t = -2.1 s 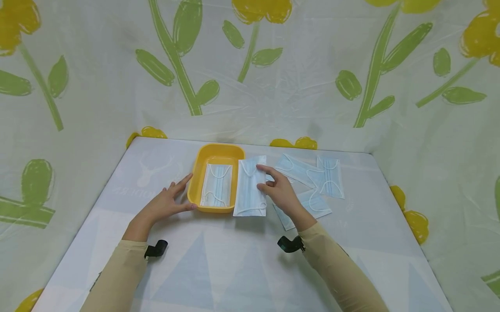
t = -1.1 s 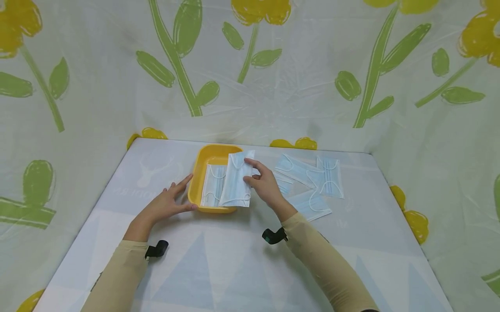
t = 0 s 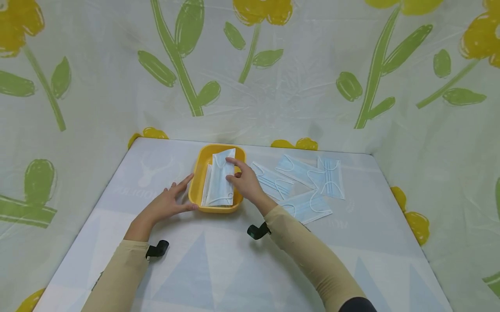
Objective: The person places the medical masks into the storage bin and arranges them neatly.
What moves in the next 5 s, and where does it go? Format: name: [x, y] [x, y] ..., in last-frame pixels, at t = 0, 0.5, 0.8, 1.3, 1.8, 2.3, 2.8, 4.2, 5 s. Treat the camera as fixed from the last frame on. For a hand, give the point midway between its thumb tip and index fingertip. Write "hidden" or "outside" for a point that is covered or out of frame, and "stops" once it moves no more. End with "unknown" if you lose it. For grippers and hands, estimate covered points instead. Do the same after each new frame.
light blue medical mask: [222, 178] [218, 178] [217, 178] [213, 179] [213, 181] [212, 182] [213, 183] [217, 185] [217, 185]
right hand: [224, 167] [220, 167] [218, 167] [214, 170] [213, 172] [216, 173] [220, 173] [227, 175] [235, 174]

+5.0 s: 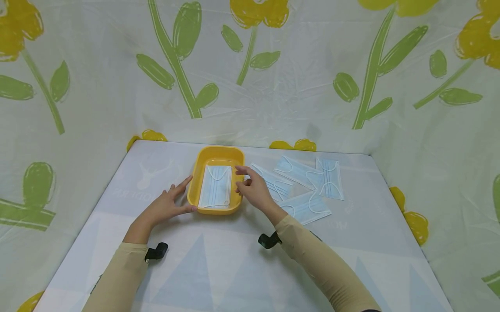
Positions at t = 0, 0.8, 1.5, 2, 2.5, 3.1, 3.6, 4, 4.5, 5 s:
right hand: [234, 175] [241, 175] [249, 175] [255, 174] [264, 174] [273, 174] [276, 175] [277, 176] [279, 176] [275, 177]

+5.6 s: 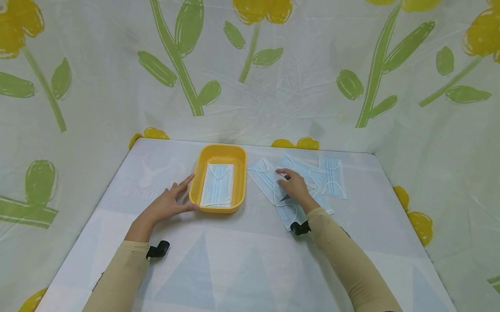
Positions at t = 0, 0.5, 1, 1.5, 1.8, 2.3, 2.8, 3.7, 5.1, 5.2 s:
light blue medical mask: [268, 181] [266, 183] [265, 181] [265, 182] [266, 181] [269, 179] [270, 177] [270, 174] [267, 169] [266, 169]
right hand: [276, 176] [271, 178] [266, 179] [266, 181] [269, 180] [272, 177] [274, 177] [275, 173] [273, 169] [272, 169]

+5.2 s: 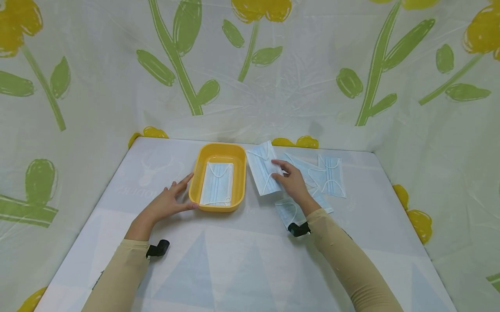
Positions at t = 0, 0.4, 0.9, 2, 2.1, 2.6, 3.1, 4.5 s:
light blue medical mask: [264, 168] [260, 169] [254, 169] [238, 171] [237, 171] [229, 170] [224, 170] [213, 177]
right hand: [271, 168] [268, 168] [261, 168] [243, 169] [242, 169] [234, 169] [227, 169] [212, 173]

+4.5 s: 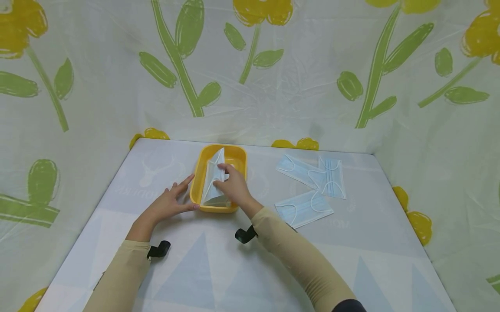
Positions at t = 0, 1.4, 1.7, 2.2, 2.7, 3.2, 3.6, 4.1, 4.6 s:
right hand: [213, 174] [219, 179] [222, 178] [228, 178] [234, 174] [242, 174] [246, 174] [255, 179] [262, 181]

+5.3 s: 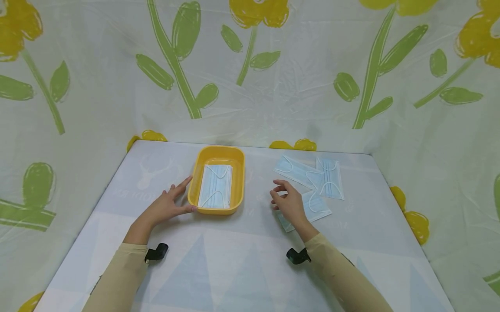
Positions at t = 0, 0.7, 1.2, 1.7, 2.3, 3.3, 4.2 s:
light blue medical mask: [312, 206] [312, 206] [312, 206] [312, 206] [312, 206] [303, 212] [296, 212]
right hand: [270, 187] [282, 190] [291, 193] [299, 197] [314, 201] [323, 207] [313, 195]

